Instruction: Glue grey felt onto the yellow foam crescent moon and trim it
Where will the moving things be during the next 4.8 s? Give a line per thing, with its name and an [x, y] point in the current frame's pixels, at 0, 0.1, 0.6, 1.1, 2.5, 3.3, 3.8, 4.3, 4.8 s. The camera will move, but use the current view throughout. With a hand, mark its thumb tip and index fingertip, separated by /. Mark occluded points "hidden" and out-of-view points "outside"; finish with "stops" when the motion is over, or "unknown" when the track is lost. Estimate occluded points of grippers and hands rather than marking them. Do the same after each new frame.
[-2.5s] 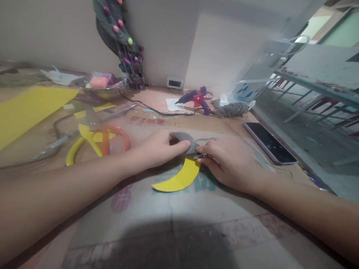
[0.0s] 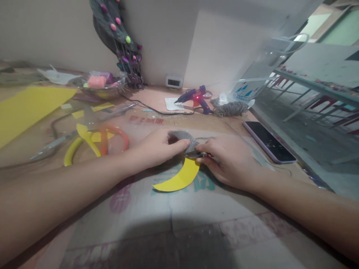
yellow and grey crescent moon: [190, 167] [190, 167] [191, 166] [190, 167] [191, 132] [199, 132] [196, 126] [195, 118] [196, 125]
pink thread snips: [201, 155] [201, 155] [203, 153] [199, 157] [210, 164] stops
left hand: [189, 143]/[181, 154] [189, 143]/[182, 154] [189, 143]/[182, 154] [188, 143]/[183, 154] [180, 119]/[179, 126] [192, 132]/[184, 142] [182, 120]/[179, 131] [181, 119]/[183, 116] [183, 122]/[184, 121]
right hand: [200, 157]/[197, 153] [199, 156]/[197, 153] [202, 157]/[199, 152] [198, 159]/[197, 155] [207, 142]/[201, 137] [214, 142]/[213, 147] [207, 144]/[211, 145] [220, 118]/[218, 111] [197, 102]/[197, 96]

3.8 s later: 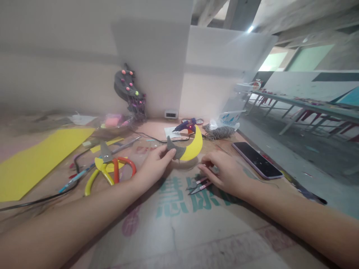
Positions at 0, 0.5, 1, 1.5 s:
left hand: [178, 149]/[176, 158] [177, 148]/[179, 144] [179, 150]/[180, 149] [177, 150]/[177, 154]
right hand: [200, 166]/[203, 167] [209, 144]/[207, 137] [190, 131]/[190, 126] unknown

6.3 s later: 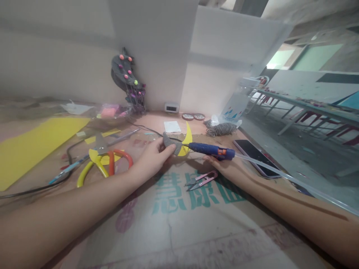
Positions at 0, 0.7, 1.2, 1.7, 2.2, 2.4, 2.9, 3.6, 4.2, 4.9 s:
yellow and grey crescent moon: [183, 148] [184, 151] [188, 146] [190, 149] [186, 145] [183, 144] [188, 150] [192, 159] [194, 161] [191, 167]
blue hot glue gun: [212, 151] [212, 151] [231, 125] [186, 115] [186, 120] stops
left hand: [176, 145]/[175, 149] [179, 148]/[178, 150] [177, 143]/[174, 149] [180, 146]/[175, 153] [176, 143]/[173, 148] [175, 143]/[172, 139] [182, 153]/[183, 150] [187, 166]/[182, 160] [187, 168]/[183, 162] [177, 153]/[182, 143]

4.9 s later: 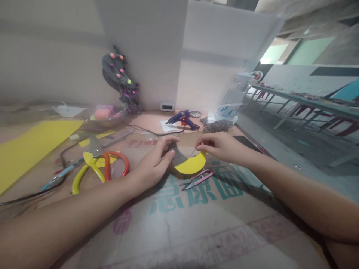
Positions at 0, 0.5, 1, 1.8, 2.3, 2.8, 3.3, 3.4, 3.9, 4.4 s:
blue hot glue gun: [182, 118] [182, 118] [182, 118] [188, 107] [186, 113] stops
left hand: [174, 151]/[178, 142] [175, 152]/[178, 146] [165, 153]/[160, 153] [164, 130]/[164, 120] [169, 130]/[169, 123] [172, 131]/[164, 125] [172, 131]/[165, 125] [172, 131]/[164, 125] [170, 126]/[166, 115] [165, 118]/[164, 119]
right hand: [197, 147]/[197, 150] [200, 139]/[199, 142] [193, 137]/[191, 137] [191, 113]/[190, 111] [190, 118]/[189, 113] [190, 118]/[189, 112] [190, 118]/[189, 114] [189, 118]/[189, 114] [189, 118]/[189, 113] [186, 125]/[190, 121]

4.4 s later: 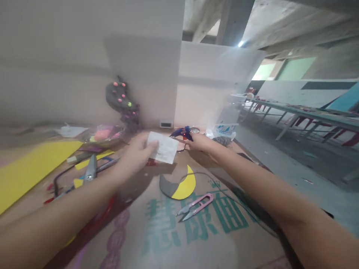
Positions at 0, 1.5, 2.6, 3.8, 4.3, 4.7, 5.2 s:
white paper square: [162, 148] hidden [149, 177] stops
right hand: [184, 143]/[187, 138] [200, 145]/[195, 148] [176, 139]/[177, 143] [179, 152]/[175, 146] [176, 146]/[176, 148] [183, 124]/[178, 132] [187, 113]/[177, 116]

